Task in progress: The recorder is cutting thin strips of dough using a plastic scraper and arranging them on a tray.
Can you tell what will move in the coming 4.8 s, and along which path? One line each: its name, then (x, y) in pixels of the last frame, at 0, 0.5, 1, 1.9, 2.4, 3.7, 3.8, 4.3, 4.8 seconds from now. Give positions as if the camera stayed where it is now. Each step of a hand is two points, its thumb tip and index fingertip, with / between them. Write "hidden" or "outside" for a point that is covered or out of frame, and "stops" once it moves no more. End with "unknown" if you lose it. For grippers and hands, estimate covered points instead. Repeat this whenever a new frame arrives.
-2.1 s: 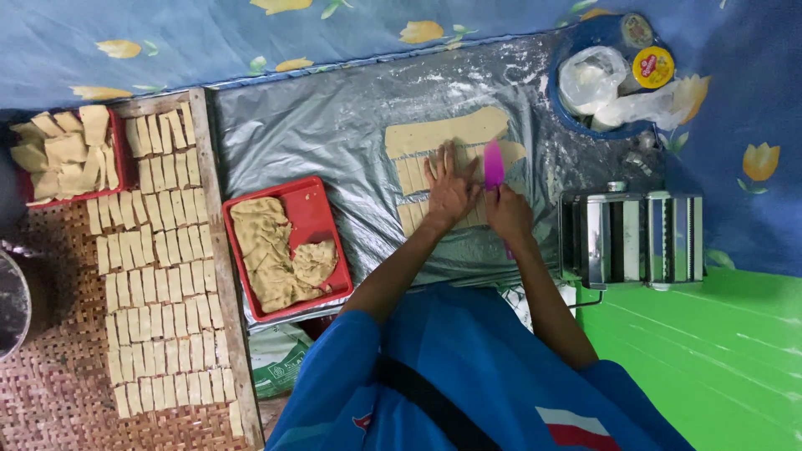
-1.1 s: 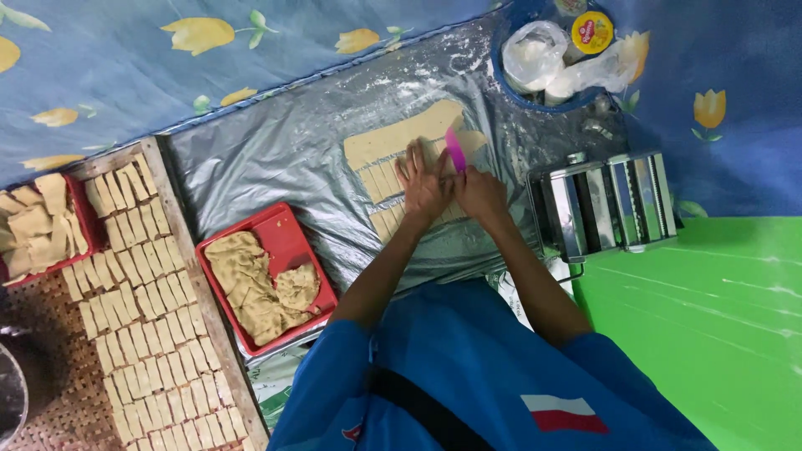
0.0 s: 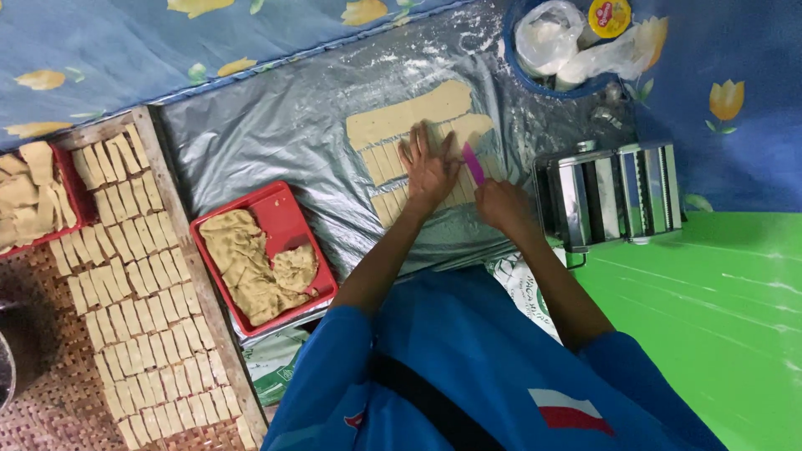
pink plastic scraper: (476, 172) (471, 159) (464, 144) (474, 147) (467, 142) (491, 148) (487, 150) (484, 142) (477, 132)
left hand: (458, 164)/(451, 136) (452, 164)/(448, 135) (451, 163)/(448, 137) (456, 159)/(458, 130) (456, 162)/(454, 133) (454, 159)/(458, 136) (455, 159)/(458, 139) (461, 158)/(468, 130) (463, 161)/(465, 133)
right hand: (478, 180)/(489, 199) (472, 168)/(481, 188) (465, 159)/(475, 171) (479, 157)/(485, 176) (471, 154)/(477, 164) (492, 161)/(500, 175) (489, 163)/(498, 177) (488, 151)/(493, 168) (481, 143)/(490, 157)

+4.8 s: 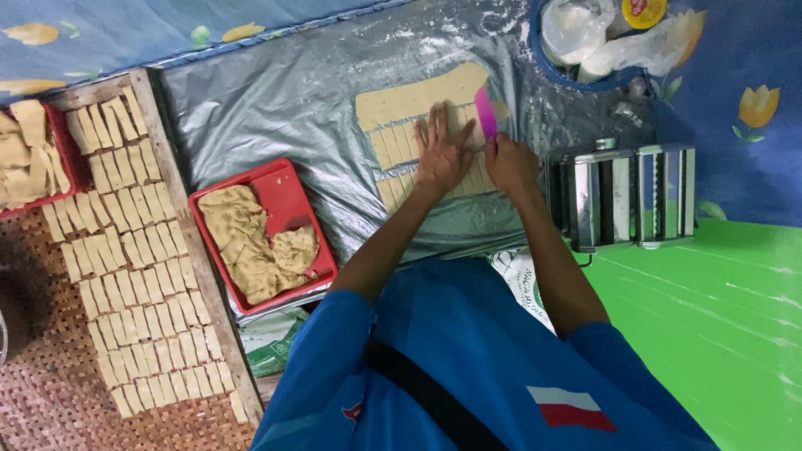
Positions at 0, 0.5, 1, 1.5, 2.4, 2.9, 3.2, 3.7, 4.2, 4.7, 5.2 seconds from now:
pink plastic scraper: (487, 123) (487, 125) (490, 136) (492, 157) (496, 126) (493, 123) (496, 125) (503, 144) (528, 168) (549, 183) (535, 178)
small rounded dough scrap: hidden hidden hidden hidden hidden hidden (502, 106) (502, 106) (502, 106) (521, 88) (513, 85)
left hand: (470, 151)/(474, 123) (471, 154)/(475, 123) (472, 153)/(473, 123) (472, 153)/(475, 122) (472, 157)/(474, 128) (472, 156)/(474, 128) (473, 157)/(474, 125) (467, 150)/(459, 117) (485, 140)/(486, 116) (494, 99)/(503, 96) (504, 99)/(505, 95)
right hand: (490, 135)/(499, 150) (491, 137)/(497, 153) (490, 150)/(501, 165) (494, 173)/(501, 193) (499, 139)/(505, 154) (494, 135)/(499, 153) (496, 141)/(504, 155) (505, 159)/(513, 175) (519, 187)/(522, 203) (550, 198)/(543, 213) (539, 191)/(538, 210)

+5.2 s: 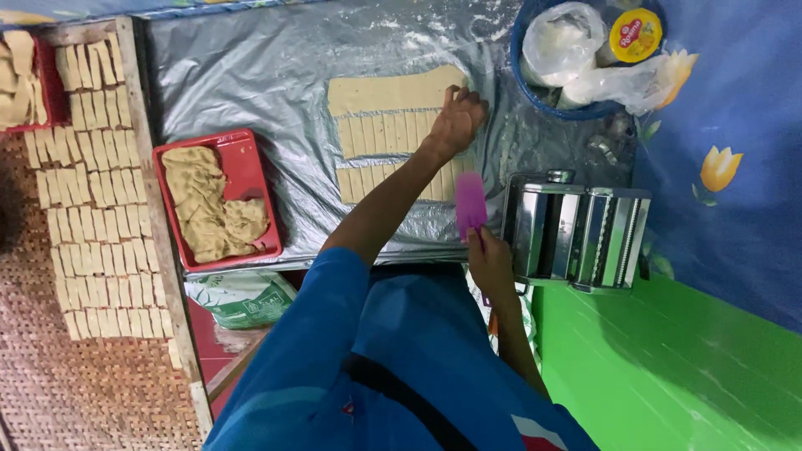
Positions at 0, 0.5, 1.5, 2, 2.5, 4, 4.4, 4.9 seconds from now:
pink plastic scraper: (471, 215) (402, 204) (295, 232) (330, 157) (335, 125) (333, 133) (332, 135) (341, 156)
small rounded dough scrap: (477, 110) (282, 153) hidden hidden hidden hidden hidden hidden
small lump of dough: (244, 220) (244, 220) (244, 220) (272, 224) (243, 241) stops
left hand: (478, 118)/(481, 114) (300, 144)/(293, 128) (235, 231)/(231, 200) (248, 230)/(243, 211) (208, 249)/(206, 233) (330, 142)/(326, 127) (329, 142)/(324, 133) (335, 138)/(330, 119)
right hand: (471, 231)/(468, 248) (403, 220)/(406, 231) (297, 247)/(306, 252) (327, 173)/(339, 178) (330, 140)/(347, 146) (328, 149)/(346, 157) (326, 160)/(339, 168) (335, 180)/(350, 186)

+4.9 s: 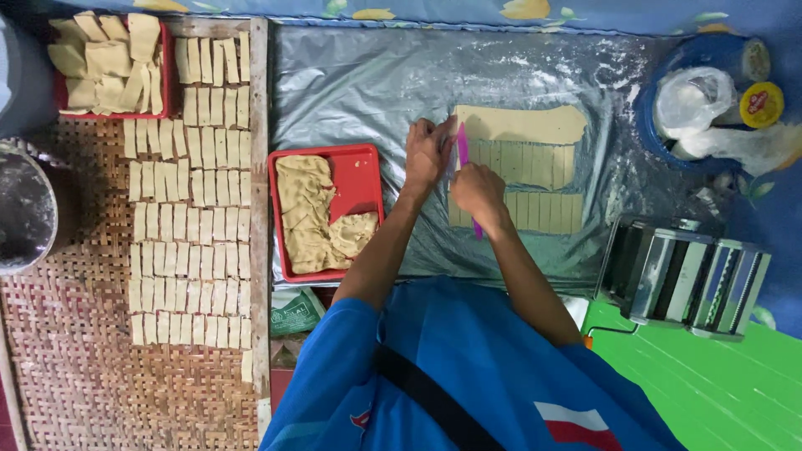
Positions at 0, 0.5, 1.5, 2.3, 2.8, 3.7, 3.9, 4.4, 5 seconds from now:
pink plastic scraper: (464, 155) (466, 165) (467, 173) (473, 133) (467, 131) (465, 129) (462, 130) (466, 155) (466, 129)
left hand: (453, 139)/(452, 120) (451, 138)/(452, 129) (339, 227)/(336, 203) (411, 175)/(414, 155) (449, 137)/(454, 118) stops
right hand: (457, 177)/(463, 186) (460, 189)/(462, 202) (468, 190)/(470, 202) (472, 148)/(472, 158) (466, 144)/(471, 154) (448, 150)/(455, 161) (448, 144)/(453, 162) (455, 179)/(458, 190) (456, 148)/(460, 160)

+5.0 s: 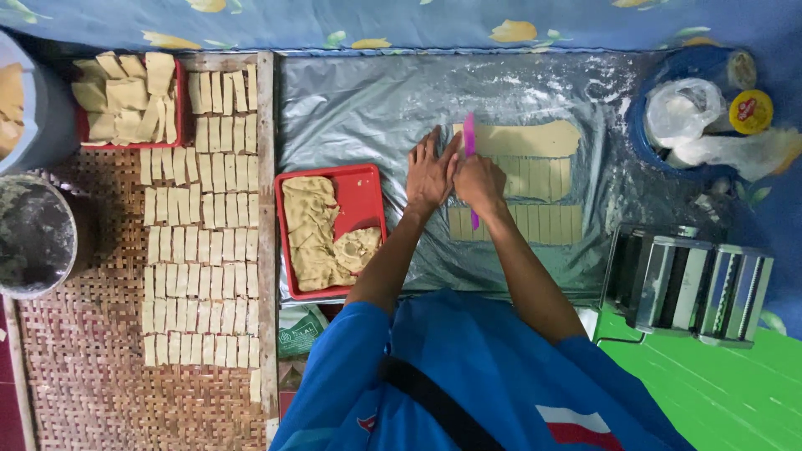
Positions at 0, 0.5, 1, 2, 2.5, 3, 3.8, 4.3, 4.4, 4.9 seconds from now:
pink plastic scraper: (470, 147) (479, 148) (476, 147) (480, 166) (489, 148) (490, 152) (487, 168) (487, 162) (486, 154) (503, 151)
left hand: (456, 156)/(460, 135) (464, 162)/(468, 138) (463, 165)/(467, 140) (467, 165)/(472, 141) (470, 168)/(474, 141) stops
right hand: (461, 166)/(465, 176) (478, 161)/(481, 171) (463, 164)/(472, 176) (473, 185)/(475, 195) (478, 164)/(488, 174) (483, 164)/(489, 177) (484, 183)/(481, 195) (478, 175)/(484, 188) (471, 168)/(480, 178) (499, 168)/(505, 177)

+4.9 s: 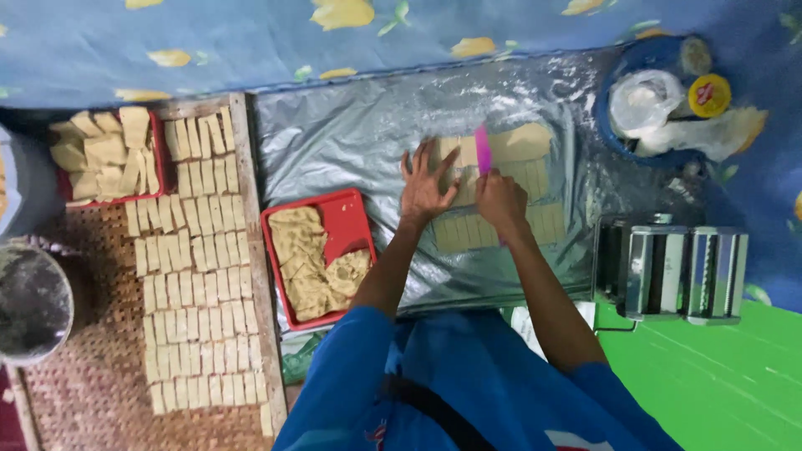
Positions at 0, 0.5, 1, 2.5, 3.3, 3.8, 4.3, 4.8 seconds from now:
pink plastic scraper: (484, 162) (475, 156) (475, 159) (482, 149) (480, 157) (487, 180) (484, 150) (488, 160)
left hand: (459, 182)/(459, 152) (446, 172)/(443, 145) (466, 171)/(462, 142) (468, 175)/(468, 147) (470, 174)/(470, 147) (470, 172)/(471, 145) (471, 177)/(472, 148) (476, 181)/(478, 151)
right hand: (482, 178)/(489, 186) (474, 167)/(476, 180) (475, 174)/(479, 189) (478, 162)/(482, 174) (472, 173)/(479, 187) (479, 204)/(487, 214) (471, 174)/(483, 174) (485, 176)/(492, 184)

